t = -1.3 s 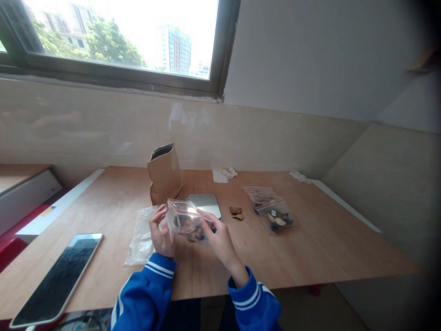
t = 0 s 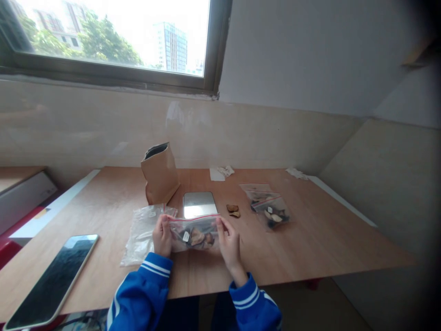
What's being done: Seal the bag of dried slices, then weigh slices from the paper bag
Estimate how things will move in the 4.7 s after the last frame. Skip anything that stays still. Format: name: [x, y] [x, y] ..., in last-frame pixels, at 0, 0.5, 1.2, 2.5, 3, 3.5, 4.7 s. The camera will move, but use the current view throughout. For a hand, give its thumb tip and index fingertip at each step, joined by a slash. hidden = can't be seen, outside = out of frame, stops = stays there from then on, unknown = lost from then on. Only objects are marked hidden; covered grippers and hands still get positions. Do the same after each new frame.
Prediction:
clear zip bag of dried slices: [194, 234] [205, 236] stops
left hand: [166, 217]/[173, 223] [186, 223]/[188, 223] [185, 222]/[185, 222] [183, 224]/[183, 224] [182, 224]/[184, 225] [186, 227]/[183, 227] [188, 228]/[183, 225]
right hand: [219, 221]/[213, 222] [231, 225]/[227, 223] [231, 225]/[227, 223] [235, 226]/[228, 228] [235, 226]/[228, 230] [228, 227]/[227, 227] [227, 228]/[225, 225]

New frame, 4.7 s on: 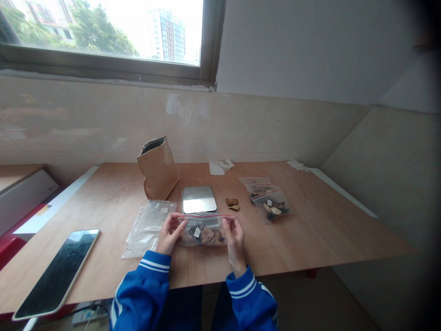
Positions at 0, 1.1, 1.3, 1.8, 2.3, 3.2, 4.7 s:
left hand: [186, 222]/[182, 219] [186, 222]/[185, 222] [186, 222]/[185, 222] [186, 222]/[184, 220] [186, 222]/[183, 224] [188, 224]/[185, 224] [191, 226]/[190, 227]
right hand: [225, 221]/[224, 218] [221, 220]/[220, 220] [222, 221]/[220, 220] [222, 221]/[219, 221] [222, 221]/[220, 220] [216, 224]/[215, 224] [214, 224]/[212, 224]

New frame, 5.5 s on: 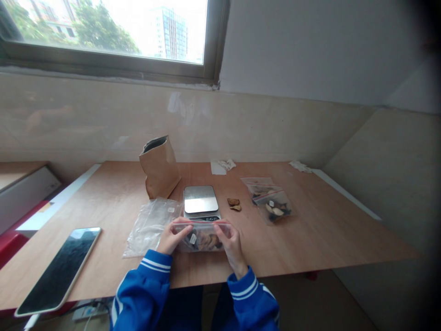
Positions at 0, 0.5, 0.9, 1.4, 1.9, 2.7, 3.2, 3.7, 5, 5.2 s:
left hand: [192, 226]/[192, 225] [195, 228]/[193, 229] [194, 228]/[192, 229] [196, 228]/[196, 229] [196, 229]/[196, 229] [199, 231]/[197, 232] [200, 233]/[197, 233] [201, 232]/[198, 235] [194, 226]/[193, 233] [182, 216]/[197, 222]
right hand: [216, 226]/[213, 225] [211, 227]/[210, 228] [211, 228]/[210, 231] [207, 230]/[206, 226] [207, 229]/[206, 230] [206, 232]/[204, 230] [204, 232]/[204, 233] [205, 230]/[204, 231] [224, 224]/[214, 230] [229, 228]/[219, 234]

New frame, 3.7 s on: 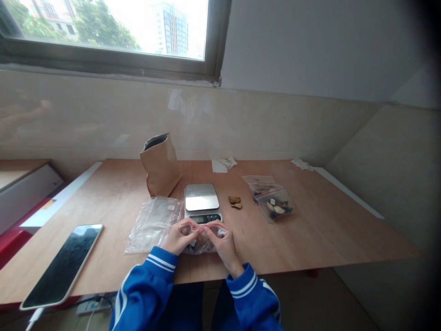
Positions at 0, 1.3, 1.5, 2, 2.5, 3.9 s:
clear zip bag of dried slices: [201, 241] [200, 238] [202, 238] [280, 221] [287, 220] [287, 220]
few loose brown dried slices: [235, 202] [235, 202] [235, 202] [235, 202] [235, 202] [205, 192]
left hand: [202, 229]/[199, 232] [194, 224]/[194, 230] [182, 214]/[198, 220] [186, 214]/[196, 223] [187, 217]/[196, 225] [163, 193]/[156, 185]
right hand: [205, 227]/[204, 229] [225, 221]/[214, 228] [230, 225]/[220, 232] [297, 201]/[306, 196] [260, 206]/[258, 194] [209, 191]/[202, 185]

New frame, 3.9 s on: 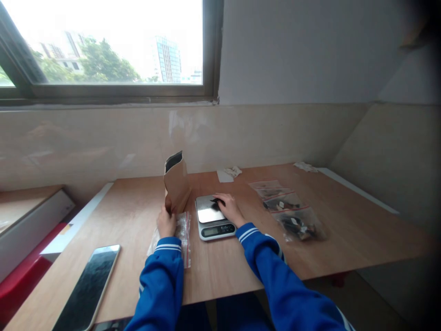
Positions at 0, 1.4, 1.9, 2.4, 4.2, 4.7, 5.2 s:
brown paper bag with red label: [176, 184] [189, 192] [195, 200] [197, 201] stops
left hand: [175, 207]/[167, 200] [175, 212]/[174, 202] stops
right hand: [219, 201]/[211, 196] [202, 183]/[201, 190] unknown

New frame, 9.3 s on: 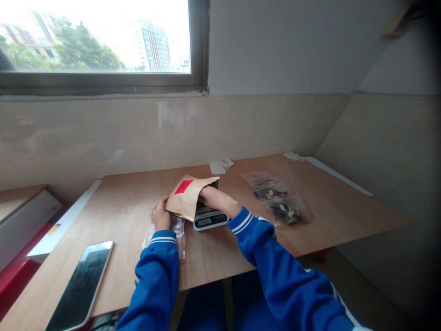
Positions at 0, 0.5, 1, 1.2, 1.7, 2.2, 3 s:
brown paper bag with red label: [189, 196] [187, 194] [186, 195] [187, 195] [180, 184] stops
tan dried slice: hidden hidden [202, 185] [204, 186] [205, 195] [199, 201] [199, 203]
right hand: [195, 195]/[188, 196] [203, 194]/[194, 195] [213, 193]/[200, 191] [215, 195]/[204, 192] [212, 201]/[207, 200] [203, 206]/[196, 206] [212, 203]/[204, 198]

